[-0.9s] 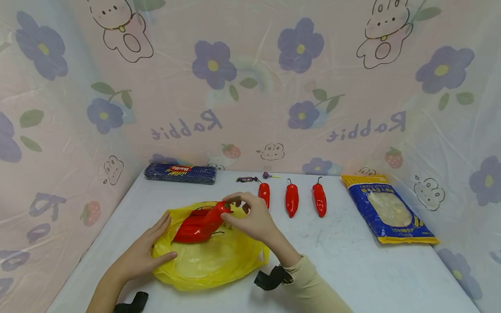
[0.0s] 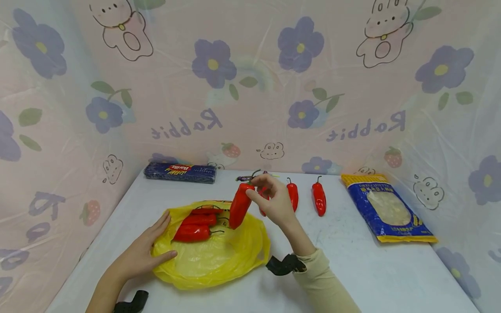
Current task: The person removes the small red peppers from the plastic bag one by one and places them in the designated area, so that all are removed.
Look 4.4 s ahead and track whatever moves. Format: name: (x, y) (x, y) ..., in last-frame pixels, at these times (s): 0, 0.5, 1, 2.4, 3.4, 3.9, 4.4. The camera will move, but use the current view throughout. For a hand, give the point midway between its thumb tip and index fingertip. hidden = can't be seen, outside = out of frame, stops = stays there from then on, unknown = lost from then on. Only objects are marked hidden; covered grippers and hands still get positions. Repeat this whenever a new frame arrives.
small red pepper: (240, 205) (263, 202) (305, 205) (339, 204) (339, 198) stops
right hand: (251, 189) (272, 184) (313, 186) (346, 188) (346, 196) (345, 190) (313, 188)

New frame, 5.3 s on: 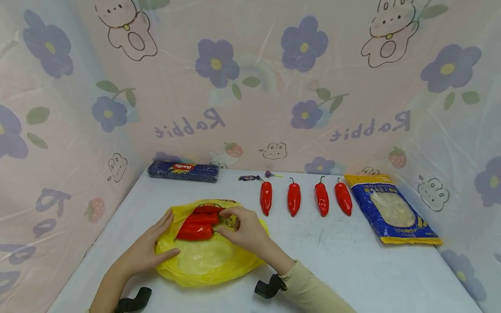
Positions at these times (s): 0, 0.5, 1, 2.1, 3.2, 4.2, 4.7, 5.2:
small red pepper: (196, 231) (195, 232) (195, 231) (195, 235) (194, 237) (226, 214) (249, 208) (276, 222)
right hand: (219, 224) (206, 233) (208, 235) (207, 240) (204, 234) (233, 198) (258, 187) (282, 201)

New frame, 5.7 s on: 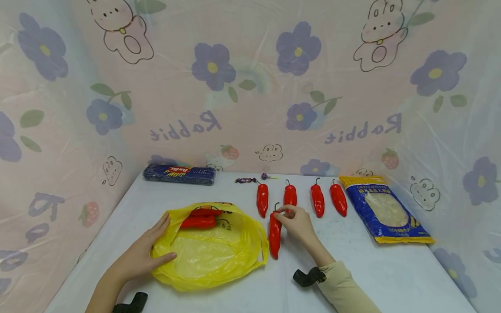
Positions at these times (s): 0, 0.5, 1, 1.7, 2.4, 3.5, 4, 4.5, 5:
right hand: (278, 215) (278, 217) (280, 220) (280, 221) (241, 214) (209, 223) (210, 227) (209, 230) (210, 232)

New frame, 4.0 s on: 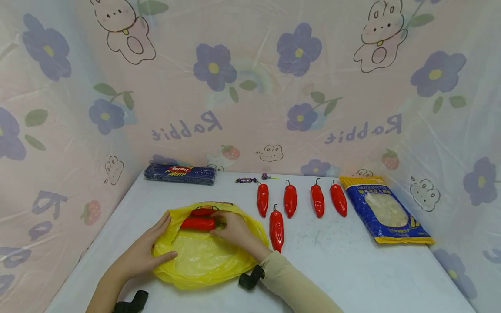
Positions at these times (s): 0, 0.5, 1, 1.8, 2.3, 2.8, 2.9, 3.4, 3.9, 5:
small red pepper: (199, 224) (198, 225) (197, 228) (207, 219) (227, 213) (247, 208) (251, 206) (275, 203) (300, 213) (306, 229)
right hand: (211, 226) (210, 229) (210, 231) (222, 220) (236, 208) (253, 197) (257, 195) (283, 191) (309, 195) (309, 214)

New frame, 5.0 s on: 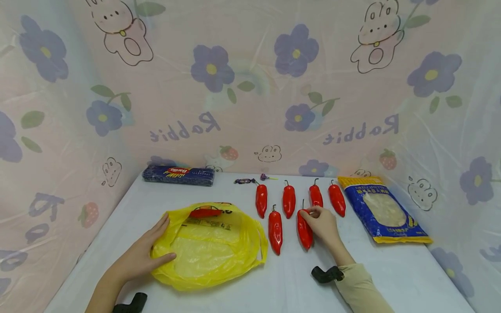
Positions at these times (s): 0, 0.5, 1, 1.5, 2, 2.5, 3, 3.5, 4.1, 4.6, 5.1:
right hand: (307, 214) (307, 215) (309, 216) (310, 214) (291, 205) (250, 209) (220, 222) (211, 225) (214, 216) stops

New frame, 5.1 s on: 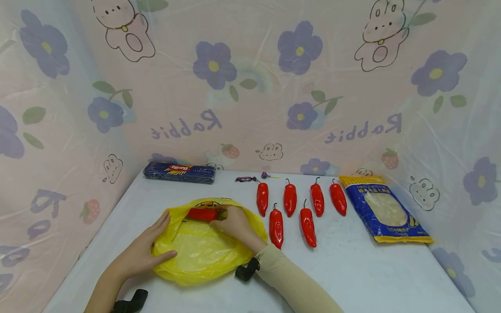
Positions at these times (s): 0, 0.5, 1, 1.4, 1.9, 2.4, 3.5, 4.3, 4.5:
small red pepper: (204, 214) (203, 215) (204, 218) (210, 215) (216, 208) (228, 208) (283, 197) (320, 201) (331, 211)
right hand: (214, 217) (214, 216) (215, 218) (218, 214) (226, 208) (238, 205) (296, 191) (332, 190) (341, 194)

